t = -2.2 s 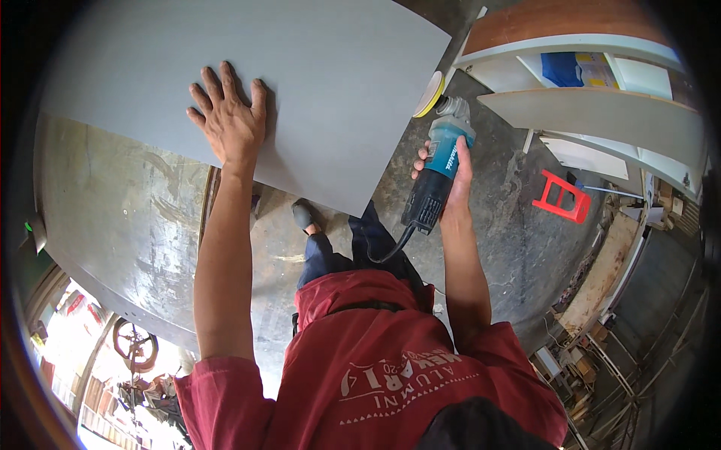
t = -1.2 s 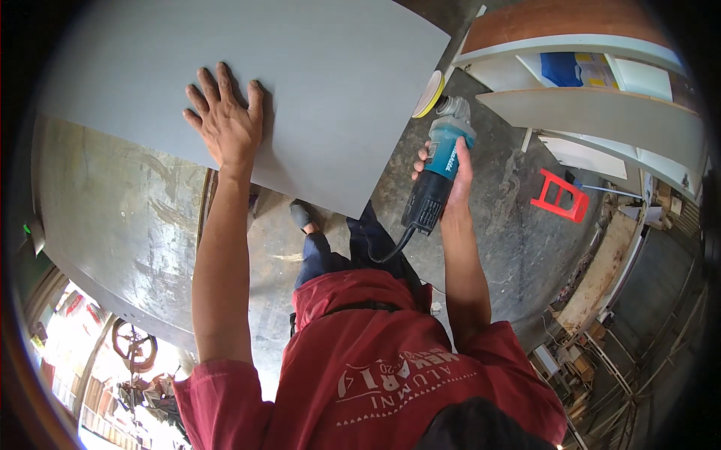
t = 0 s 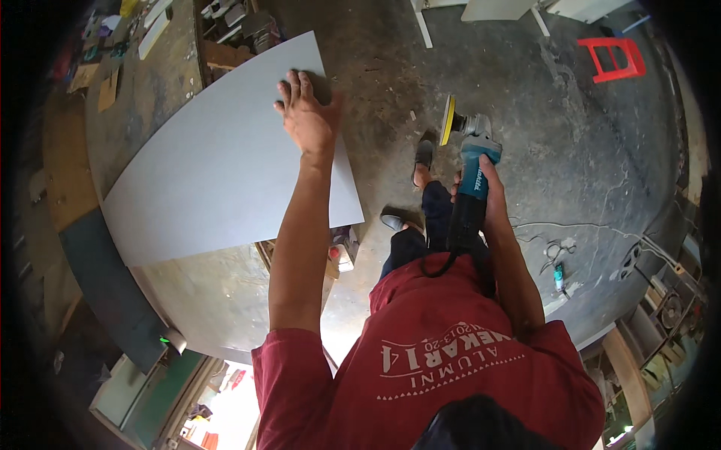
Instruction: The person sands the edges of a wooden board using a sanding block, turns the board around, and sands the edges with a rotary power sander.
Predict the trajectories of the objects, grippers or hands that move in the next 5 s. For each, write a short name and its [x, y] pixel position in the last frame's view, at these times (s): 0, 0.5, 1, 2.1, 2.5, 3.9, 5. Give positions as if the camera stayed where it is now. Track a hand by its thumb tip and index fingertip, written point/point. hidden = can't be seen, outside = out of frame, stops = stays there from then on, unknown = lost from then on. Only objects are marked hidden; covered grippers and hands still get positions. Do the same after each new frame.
teal and black rotary power sander with yellow disc: [474, 174] [457, 163] [407, 140] [398, 118] [400, 122] [405, 131] [479, 184]
left hand: [337, 92]/[305, 74] [315, 111]/[295, 92] [226, 172]/[205, 172] unknown
right hand: [486, 156]/[464, 170] [463, 140]/[445, 160] [406, 107]/[394, 134] [395, 86]/[385, 116] [397, 89]/[386, 118] [404, 100]/[391, 128] [491, 160]/[466, 175]

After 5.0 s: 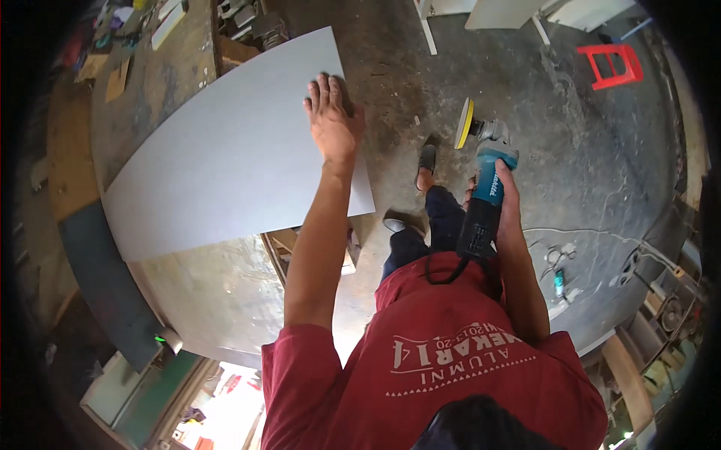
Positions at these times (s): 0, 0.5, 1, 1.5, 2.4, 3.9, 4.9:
teal and black rotary power sander with yellow disc: [490, 182] [496, 170] [463, 203] [436, 186] [430, 160] [412, 77] [420, 126]
left hand: [357, 102]/[335, 76] [354, 130]/[337, 108] [342, 206]/[326, 182] [261, 168]/[231, 167] [262, 172]/[231, 170] [262, 184]/[234, 178] [261, 182]/[233, 178]
right hand: [502, 159]/[478, 174] [507, 147]/[485, 160] [471, 175]/[450, 193] [438, 158]/[422, 182] [429, 128]/[415, 158] [409, 44]/[397, 79] [419, 92]/[406, 125]

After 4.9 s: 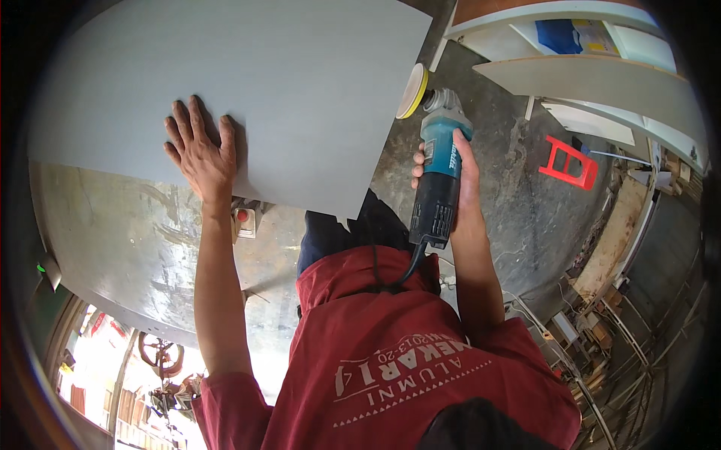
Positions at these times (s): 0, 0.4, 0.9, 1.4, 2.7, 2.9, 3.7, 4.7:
teal and black rotary power sander with yellow disc: [442, 156] [438, 167] [425, 218] [455, 231] [463, 205] [459, 208] [423, 227] [430, 193]
left hand: [226, 117]/[192, 96] [226, 115]/[194, 95] [233, 110]/[205, 88] [377, 84]/[372, 45] [366, 111]/[370, 74] [369, 121]/[372, 81] [274, 75]/[248, 43] [269, 84]/[245, 55]
right hand: [463, 129]/[427, 146] [459, 141]/[424, 156] [445, 197]/[411, 206] [477, 223]/[448, 219] [484, 192]/[455, 194] [479, 193]/[448, 197] [446, 204]/[409, 214] [451, 167]/[416, 182]

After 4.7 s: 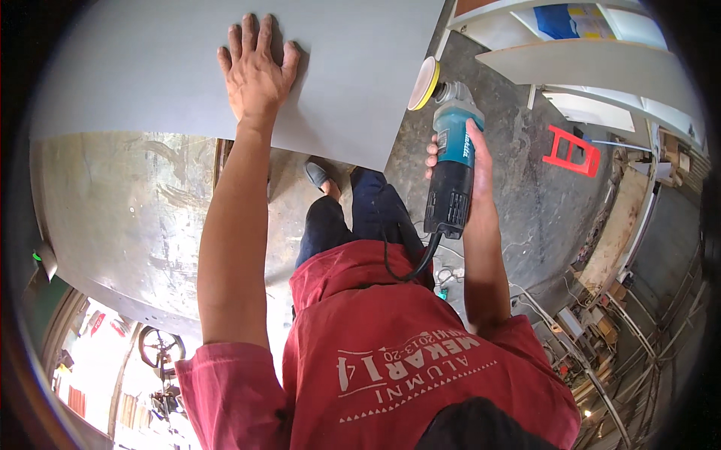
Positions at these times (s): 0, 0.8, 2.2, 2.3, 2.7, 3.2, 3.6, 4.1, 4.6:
teal and black rotary power sander with yellow disc: [455, 146] [450, 164] [453, 155] [448, 165] [442, 174] [463, 115] [445, 165] [445, 208] [469, 214]
right hand: [474, 119]/[439, 137] [469, 137]/[435, 155] [472, 127]/[437, 146] [467, 138]/[433, 156] [460, 148]/[427, 166] [480, 90]/[447, 107] [463, 136]/[430, 153] [465, 187]/[433, 197] [489, 201]/[461, 199]

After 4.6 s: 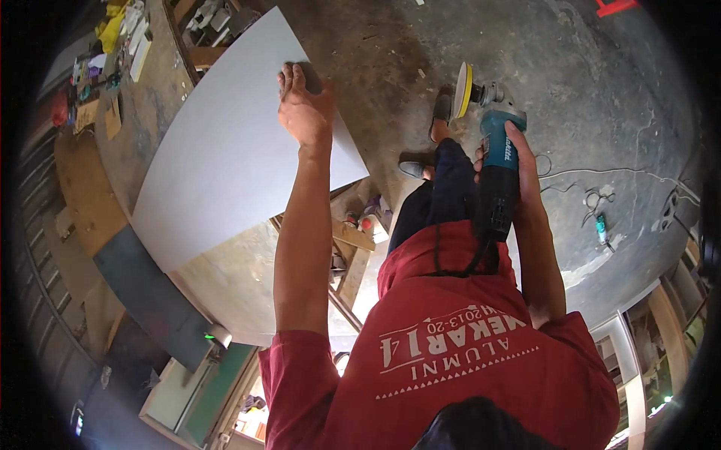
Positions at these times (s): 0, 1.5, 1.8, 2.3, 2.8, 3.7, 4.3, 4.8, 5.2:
teal and black rotary power sander with yellow disc: [502, 151] [482, 154] [447, 166] [425, 146] [410, 120] [365, 32] [356, 16] [390, 81] [437, 131]
left hand: [322, 78]/[298, 66] [361, 147]/[331, 125] [326, 147]/[283, 134] [330, 145]/[286, 133] [292, 124]/[256, 119] [294, 133]/[260, 126] [293, 137]/[263, 129] [289, 134]/[259, 126] [332, 110]/[298, 91]
right hand: [511, 123]/[486, 139] [485, 120]/[466, 146] [439, 134]/[431, 160] [414, 116]/[412, 148] [396, 90]/[399, 126] [348, 5]/[355, 41] outside/[347, 25] [374, 50]/[380, 87] [434, 99]/[421, 128]

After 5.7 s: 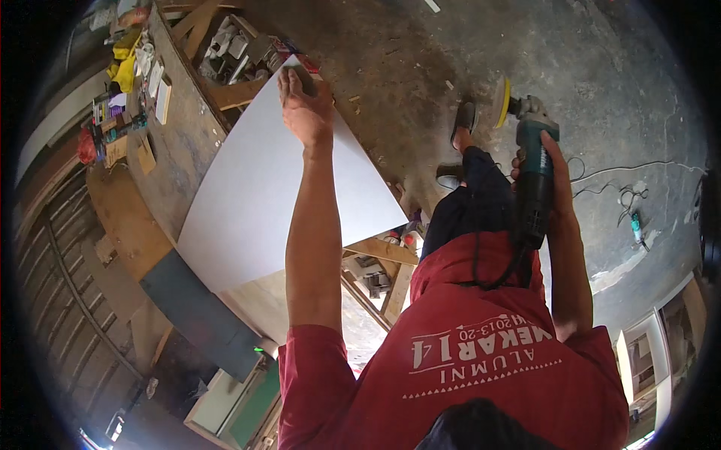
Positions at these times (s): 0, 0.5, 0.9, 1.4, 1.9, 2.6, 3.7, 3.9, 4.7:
teal and black rotary power sander with yellow disc: [536, 156] [545, 135] [539, 138] [553, 220] [584, 273] [630, 324] [656, 227] [638, 197] [609, 142]
left hand: [318, 81]/[292, 69] [298, 64]/[283, 57] [363, 140]/[332, 120] [419, 228]/[408, 206] [535, 326]/[551, 293] [599, 344]/[612, 322] [655, 244]/[650, 229] [639, 216]/[632, 204] [608, 157]/[601, 144]
right hand: [545, 131]/[521, 150] [554, 108]/[533, 126] [547, 109]/[526, 131] [571, 194]/[543, 204] [613, 248]/[586, 245] [638, 320]/[629, 308] [614, 268]/[617, 264] [610, 265]/[615, 259] [623, 264]/[624, 260]

